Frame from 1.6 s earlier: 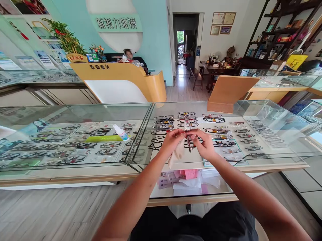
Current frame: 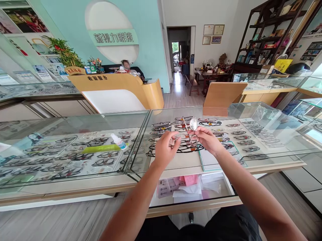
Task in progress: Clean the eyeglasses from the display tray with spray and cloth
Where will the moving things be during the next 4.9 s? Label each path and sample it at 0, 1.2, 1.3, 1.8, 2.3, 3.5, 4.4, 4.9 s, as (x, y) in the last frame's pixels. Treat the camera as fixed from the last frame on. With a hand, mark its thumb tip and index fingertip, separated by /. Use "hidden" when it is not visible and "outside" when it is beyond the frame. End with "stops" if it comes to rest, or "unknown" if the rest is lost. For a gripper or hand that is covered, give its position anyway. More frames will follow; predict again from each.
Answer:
round thin-rimmed eyeglasses: (192, 130) (206, 124) (205, 123) (204, 126) (203, 126) (188, 136) (191, 135) (193, 136)
beige cleaning cloth: (173, 143) (164, 142) (153, 140) (143, 142) (143, 143) (171, 163) (170, 163) (164, 156)
small white spray bottle: (119, 142) (119, 142) (119, 142) (118, 140) (124, 135) (170, 143) (179, 144) (163, 134)
left hand: (179, 138)/(178, 134) (152, 126)/(143, 124) (138, 126)/(128, 127) (124, 131)/(114, 137) (130, 128)/(128, 131) (160, 129)/(174, 147) (185, 143)/(181, 152) (165, 133)/(168, 135)
right hand: (195, 132)/(196, 134) (208, 127)/(207, 125) (207, 127)/(206, 126) (205, 129)/(204, 127) (203, 129)/(207, 130) (192, 139)/(193, 140) (193, 137)/(194, 138) (196, 134)/(197, 136)

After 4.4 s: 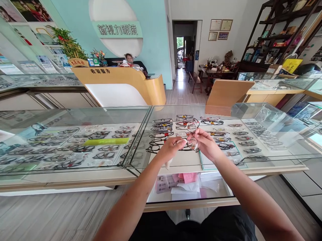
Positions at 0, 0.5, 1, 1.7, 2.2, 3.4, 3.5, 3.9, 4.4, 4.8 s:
beige cleaning cloth: (169, 161) (164, 153) (136, 150) (139, 153) (148, 140) (183, 151) (185, 151) (187, 147) (188, 145) (185, 145)
small white spray bottle: (179, 142) (164, 131) (135, 125) (141, 131) hidden (140, 131) stops
left hand: (186, 141)/(182, 150) (166, 130)/(168, 133) (139, 127)/(136, 128) (145, 131)/(140, 130) (143, 131)/(131, 123) (184, 137)/(180, 133) (183, 136)/(180, 133) (184, 137)/(184, 134) (181, 134)/(180, 138) (186, 136)/(181, 142)
right hand: (195, 135)/(196, 137) (197, 133)/(198, 135) (198, 134)/(199, 135) (197, 134)/(199, 135) (199, 133)/(201, 134) (191, 140)/(193, 140) (192, 140)/(194, 139) (197, 135)/(198, 135) (200, 132)/(201, 133) (196, 134)/(197, 136)

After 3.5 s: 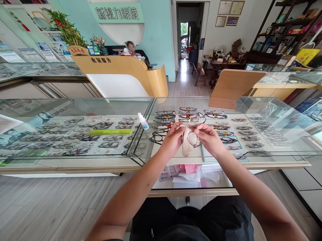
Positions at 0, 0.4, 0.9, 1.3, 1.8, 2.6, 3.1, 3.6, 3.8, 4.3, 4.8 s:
round thin-rimmed eyeglasses: (193, 131) (199, 126) (202, 126) (197, 126) (199, 125) (197, 130) (200, 132) (204, 109) (208, 89) (207, 95) (206, 103)
beige cleaning cloth: (188, 143) (190, 139) (191, 137) (188, 137) (196, 144) (197, 143) (200, 146) (204, 129) (206, 117) (204, 124) (202, 133)
left hand: (186, 128)/(183, 125) (187, 129)/(187, 126) (184, 125)/(183, 130) (189, 128)/(184, 134) (193, 139)/(195, 140) (202, 141)/(196, 142) (204, 151)/(204, 138) (215, 132)/(206, 128) (220, 113)/(215, 104) (217, 126)/(209, 119) (203, 113)/(204, 120)
right hand: (196, 132)/(197, 131) (201, 127)/(202, 127) (204, 124)/(205, 125) (200, 126)/(201, 128) (201, 127)/(203, 129) (200, 131)/(201, 131) (203, 135)/(202, 135) (209, 113)/(208, 115) (215, 91)/(213, 99) (213, 99)/(211, 105) (210, 106)/(209, 115)

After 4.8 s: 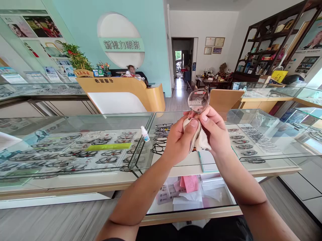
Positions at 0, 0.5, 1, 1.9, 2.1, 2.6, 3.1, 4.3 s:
round thin-rimmed eyeglasses: (198, 114) (198, 108) (197, 111) (198, 117) (190, 124) (187, 125) (188, 123) (185, 122)
beige cleaning cloth: (197, 135) (199, 130) (197, 131) (186, 129) (179, 125) (178, 123) (180, 123) (180, 121)
left hand: (197, 120)/(198, 126) (206, 130)/(204, 119) (196, 121)/(200, 122) (178, 108)/(182, 118) (172, 105)/(177, 114) (176, 109)/(181, 119) (187, 120)/(186, 116) (187, 115)/(184, 117)
right hand: (200, 115)/(200, 122) (203, 109)/(203, 117) (200, 110)/(200, 116) (200, 118)/(201, 123) (191, 124)/(194, 129) (188, 125)/(191, 130) (190, 121)/(190, 127) (186, 124)/(183, 128)

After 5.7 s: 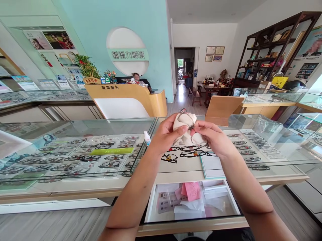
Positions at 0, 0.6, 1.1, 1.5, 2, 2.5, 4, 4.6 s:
round thin-rimmed eyeglasses: (191, 128) (190, 130) (194, 133) (191, 132) (196, 133) (191, 133) (188, 133) (191, 130)
beige cleaning cloth: (186, 129) (184, 131) (185, 136) (185, 134) (186, 134) (184, 133) (183, 131) (186, 125)
left hand: (190, 127)/(188, 117) (193, 126)/(188, 125) (185, 123)/(186, 129) (193, 127)/(188, 129) (188, 131)/(190, 128) (180, 118)/(182, 127) (185, 120)/(184, 127) (190, 129)/(189, 124)
right hand: (194, 129)/(192, 136) (191, 130)/(190, 139) (195, 132)/(195, 140) (192, 134)/(190, 143) (196, 132)/(196, 140) (197, 129)/(193, 134) (201, 124)/(201, 128) (191, 130)/(190, 136)

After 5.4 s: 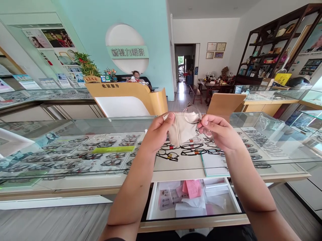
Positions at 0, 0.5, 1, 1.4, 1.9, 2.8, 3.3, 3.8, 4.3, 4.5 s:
round thin-rimmed eyeglasses: (200, 121) (204, 127) (199, 120) (187, 124) (191, 125) (205, 133) (191, 116) (193, 113) (197, 111) (197, 110)
beige cleaning cloth: (180, 127) (176, 127) (180, 130) (181, 130) (183, 132) (179, 136) (159, 134) stops
left hand: (174, 113)/(178, 123) (194, 130)/(184, 107) (178, 115)/(182, 113) (176, 112)/(186, 112) (180, 114)/(192, 116) (200, 141)/(194, 113) (185, 124)/(163, 101) (183, 124)/(161, 101) (187, 123)/(170, 111) (187, 123)/(168, 110)
right hand: (202, 122)/(202, 126) (206, 123)/(206, 131) (199, 128)/(200, 135) (188, 130)/(188, 134) (192, 129)/(188, 133) (210, 131)/(214, 140) (216, 135)/(222, 112) (213, 127)/(228, 106) (218, 124)/(233, 107) (216, 124)/(234, 104)

